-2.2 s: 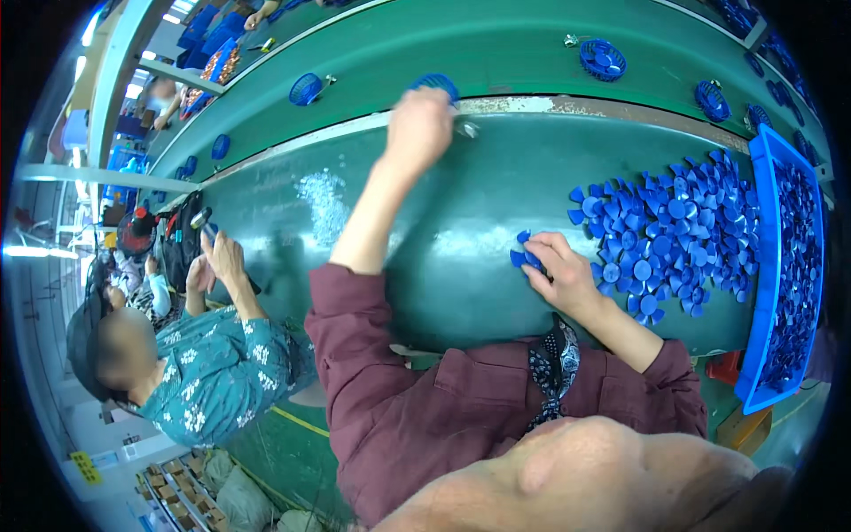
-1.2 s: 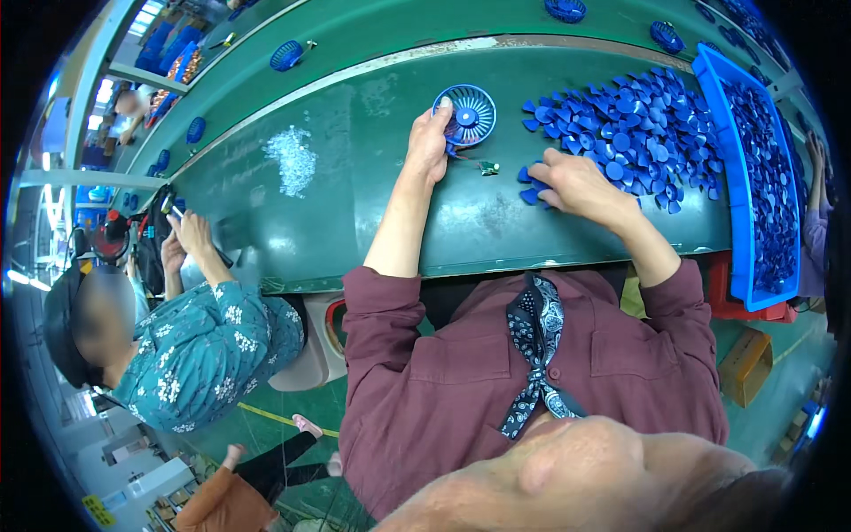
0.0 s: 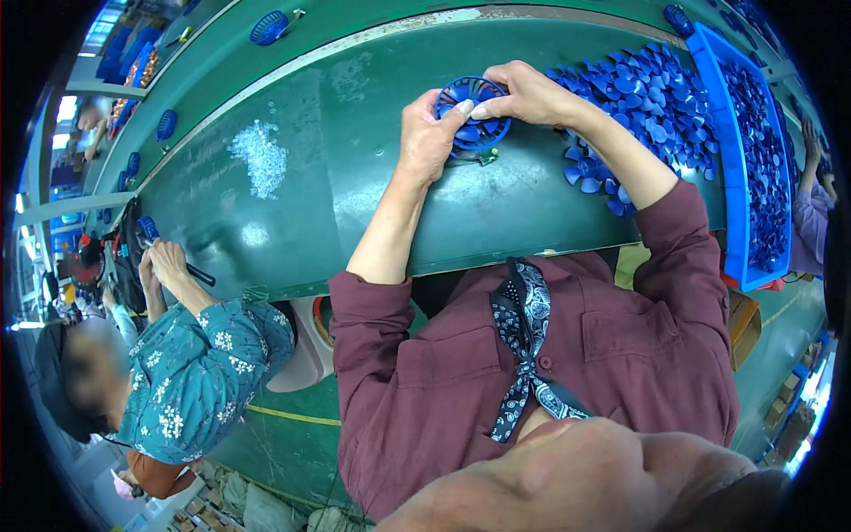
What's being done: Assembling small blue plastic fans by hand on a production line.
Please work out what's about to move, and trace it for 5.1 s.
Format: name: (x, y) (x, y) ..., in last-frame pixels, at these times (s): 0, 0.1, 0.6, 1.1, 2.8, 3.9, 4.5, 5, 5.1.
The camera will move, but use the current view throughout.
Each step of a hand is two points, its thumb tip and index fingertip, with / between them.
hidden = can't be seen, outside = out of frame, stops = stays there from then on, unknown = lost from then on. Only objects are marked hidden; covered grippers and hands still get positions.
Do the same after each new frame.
blue fan housing with circuit board: (473, 114) (482, 112) (549, 79) (636, 49) stops
blue fan housing with circuit board: (269, 28) (269, 28) (269, 28) (269, 28) outside (408, 101) (472, 115) (482, 122) (492, 125)
blue plastic fan blade: hidden hidden hidden hidden (510, 178) (509, 173) (520, 176) (504, 144) (505, 123)
left hand: (470, 106)/(467, 97) (462, 101)/(456, 91) (443, 95)/(440, 88) (480, 110)/(472, 102) (349, 7)/outside (406, 84)/(398, 81) (479, 88)/(482, 81) (487, 87)/(491, 91) (483, 82)/(498, 95)
right hand: (477, 116)/(489, 97) (469, 111)/(483, 94) (580, 101)/(586, 80) (576, 163)/(571, 141) (514, 165)/(509, 154) (522, 169)/(514, 155) (534, 181)/(524, 156) (520, 165)/(511, 141) (516, 136)/(513, 110)

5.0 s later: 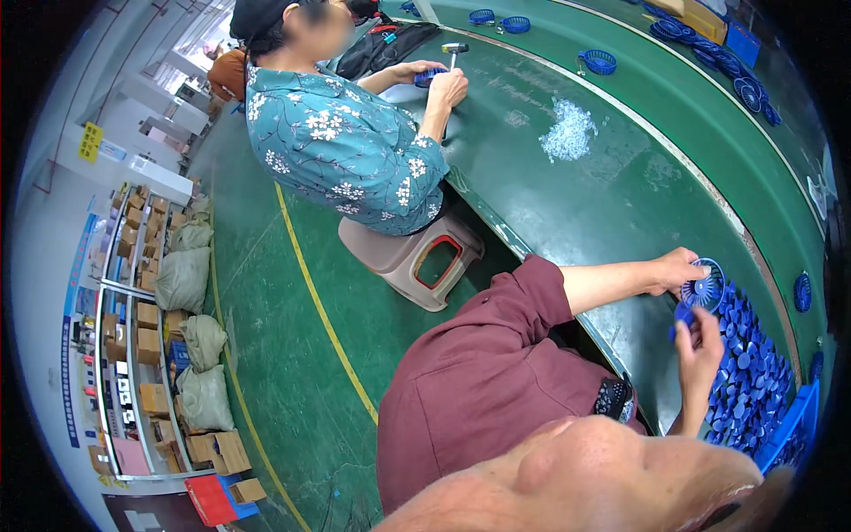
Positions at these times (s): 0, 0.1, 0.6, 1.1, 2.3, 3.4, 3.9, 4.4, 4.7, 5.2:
blue fan housing with circuit board: (703, 285) (705, 292) (706, 303) (707, 297) (823, 309) stops
blue fan housing with circuit board: (598, 61) (598, 61) (598, 61) (598, 61) (598, 61) (598, 61) (598, 61) (689, 121) (715, 145) (739, 261)
blue fan housing with circuit board: hidden hidden hidden (583, 56) (583, 56) (583, 56) (583, 56) (625, 90) (634, 111) (657, 184)
blue plastic fan blade: (687, 311) (698, 303) (705, 305) (707, 298) hidden hidden hidden hidden hidden hidden
blue plastic fan blade: hidden hidden hidden hidden (717, 292) (709, 298) (691, 295) (685, 299) (687, 296) (707, 295)
left hand: (709, 275)/(706, 280) (711, 270)/(706, 286) (713, 282)/(708, 297) (709, 294)/(707, 289) (694, 278)/(696, 275) (712, 286)/(706, 291) (681, 140)/(670, 126) (662, 106)/(657, 101) (683, 123)/(677, 116) (688, 222)/(688, 211)
right hand: (681, 330)/(692, 314) (695, 316)/(708, 302) (698, 313)/(713, 303) (713, 307)/(730, 291) (715, 300)/(718, 291) (712, 295)/(719, 288) (689, 297)/(696, 294) (680, 303)/(691, 299) (682, 301)/(691, 295) (708, 294)/(714, 290)

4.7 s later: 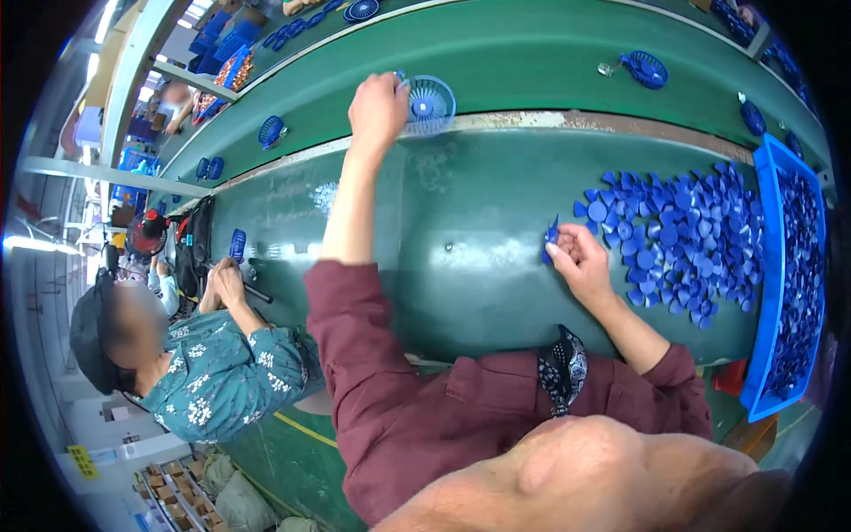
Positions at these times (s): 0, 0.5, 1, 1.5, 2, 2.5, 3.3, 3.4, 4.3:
blue fan housing with circuit board: (425, 105) (502, 196) (525, 201) (541, 223) (545, 235) (685, 93) stops
blue fan housing with circuit board: (375, 115) (420, 198) (420, 198) (420, 198) (420, 198) (421, 195) (494, 220) (498, 212) (516, 239)
blue plastic fan blade: (551, 241) (571, 216) (552, 240) (538, 229) (546, 232) (590, 96) hidden hidden hidden
blue plastic fan blade: hidden hidden hidden hidden hidden hidden (658, 223) (648, 223) (520, 230)
left hand: (406, 92)/(397, 92) (482, 191)/(475, 179) (513, 201)/(518, 202) (527, 208)/(539, 212) (544, 232)/(541, 218) (460, 196)/(439, 185) (478, 194)/(477, 194) (481, 189)/(487, 194) (523, 220)/(522, 208)
right hand: (550, 250)/(556, 233) (567, 221)/(573, 207) (560, 255)/(568, 227) (543, 244)/(551, 226) (546, 246)/(557, 228) (616, 161)/(622, 145) (653, 234)/(663, 216) (641, 233)/(653, 207) (532, 234)/(540, 199)

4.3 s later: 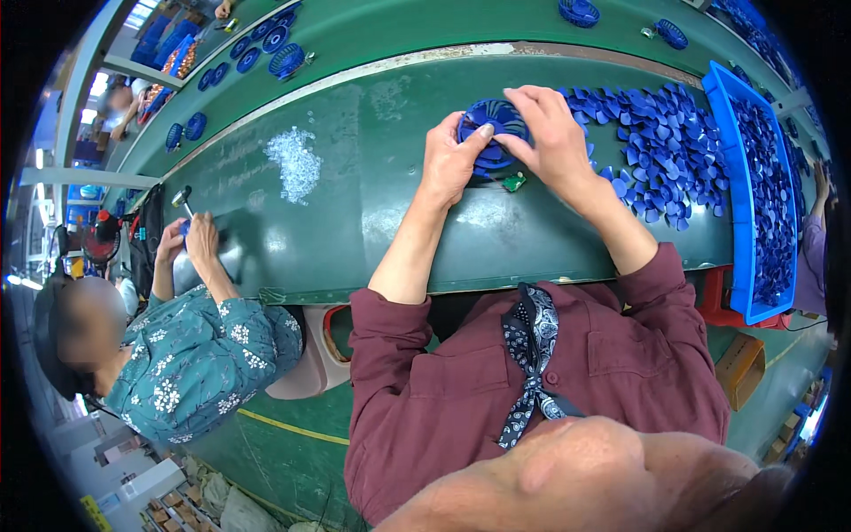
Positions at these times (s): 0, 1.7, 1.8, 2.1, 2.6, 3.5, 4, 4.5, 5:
blue fan housing with circuit board: (491, 136) (579, 11) stops
blue fan housing with circuit board: (286, 60) (286, 60) (286, 60) (286, 60) (286, 60) (390, 14) (452, 127) (512, 133) (513, 136)
blue fan housing with circuit board: (195, 126) (195, 126) (195, 126) (195, 126) (195, 126) (304, 118) (359, 120) (368, 126) (368, 126)
blue plastic fan blade: hidden (502, 152) (496, 147) (503, 161) (503, 171) (500, 174) (513, 159) (522, 230) (505, 144)
left hand: (492, 129)/(489, 121) (503, 145)/(496, 132) (497, 141)/(489, 128) (510, 152)/(504, 130) (357, 77)/(341, 71) (347, 38)/(351, 29) (396, 120)/(389, 112) (463, 113)/(481, 122) (501, 130)/(505, 131)
right hand: (504, 139)/(507, 104) (537, 142)/(533, 132) (540, 138)/(538, 126) (510, 168)/(508, 142) (503, 178)/(506, 158) (500, 182)/(501, 161) (517, 167)/(513, 151) (531, 246)/(524, 222) (510, 155)/(514, 136)

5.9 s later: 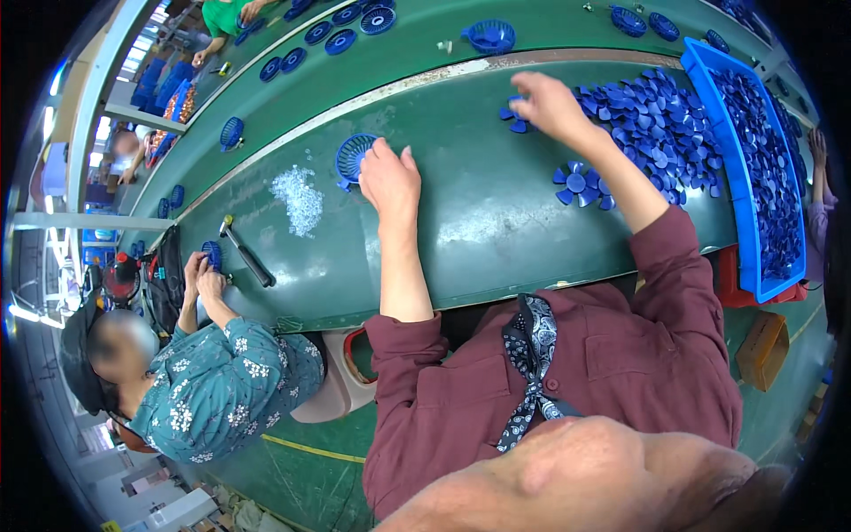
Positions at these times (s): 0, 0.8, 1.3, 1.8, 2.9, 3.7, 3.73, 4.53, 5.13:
blue fan housing with circuit board: (358, 158) (461, 156) (468, 152) (485, 167) (593, 23) stops
blue fan housing with circuit board: (231, 133) (231, 133) (231, 133) (231, 133) (231, 133) (231, 133) (231, 133) (231, 133) (312, 74)
blue plastic fan blade: (519, 114) (511, 118) (472, 158) (485, 168) hidden hidden hidden hidden hidden
blue plastic fan blade: hidden hidden hidden hidden (470, 135) (451, 163) (452, 166) (499, 159) (475, 219)
left hand: (404, 148)/(378, 139) (443, 139)/(440, 148) (461, 141)/(475, 147) (486, 162)/(481, 154) (473, 152)/(465, 144) (416, 132)/(416, 127) (417, 132)/(417, 128) (449, 120)/(445, 114) (322, 86)/(319, 88)
right hand: (516, 104)/(515, 81) (512, 125)/(516, 105) (478, 169)/(479, 150) (490, 175)/(501, 156) (531, 110)/(523, 85) (468, 165)/(467, 153) (468, 165)/(466, 153) (500, 172)/(501, 156) (486, 235)/(475, 209)

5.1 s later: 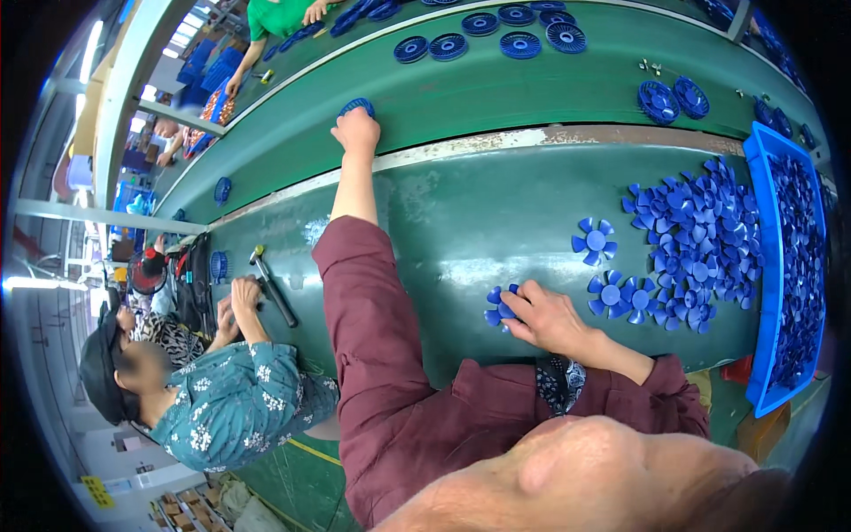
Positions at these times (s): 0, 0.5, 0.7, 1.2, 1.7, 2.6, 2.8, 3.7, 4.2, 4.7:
blue fan housing with circuit board: (356, 113) (480, 271) (483, 278) (523, 275) (512, 284) (604, 118) stops
blue plastic fan blade: (505, 307) (520, 273) (525, 267) (530, 253) (519, 250) hidden hidden hidden hidden hidden
blue plastic fan blade: (594, 241) (594, 241) (594, 241) (594, 241) (594, 241) (592, 240) (586, 240) (506, 340) (539, 295) (536, 286)
left hand: (367, 119)/(365, 120) (494, 272)/(488, 258) (471, 245)/(459, 228) (506, 219)/(519, 225) (523, 240)/(523, 229) (518, 232)/(514, 218) (519, 234)/(516, 222) (523, 234)/(521, 220) (540, 245)/(532, 232) (557, 263)/(556, 259)
right hand: (513, 324)/(506, 298) (520, 286)/(529, 263) (523, 277)/(532, 256) (539, 270)/(545, 246) (533, 259)/(536, 232) (588, 224)/(590, 206) (589, 230)/(588, 218) (522, 339)/(513, 323) (553, 278)/(545, 258) (552, 275)/(547, 255)

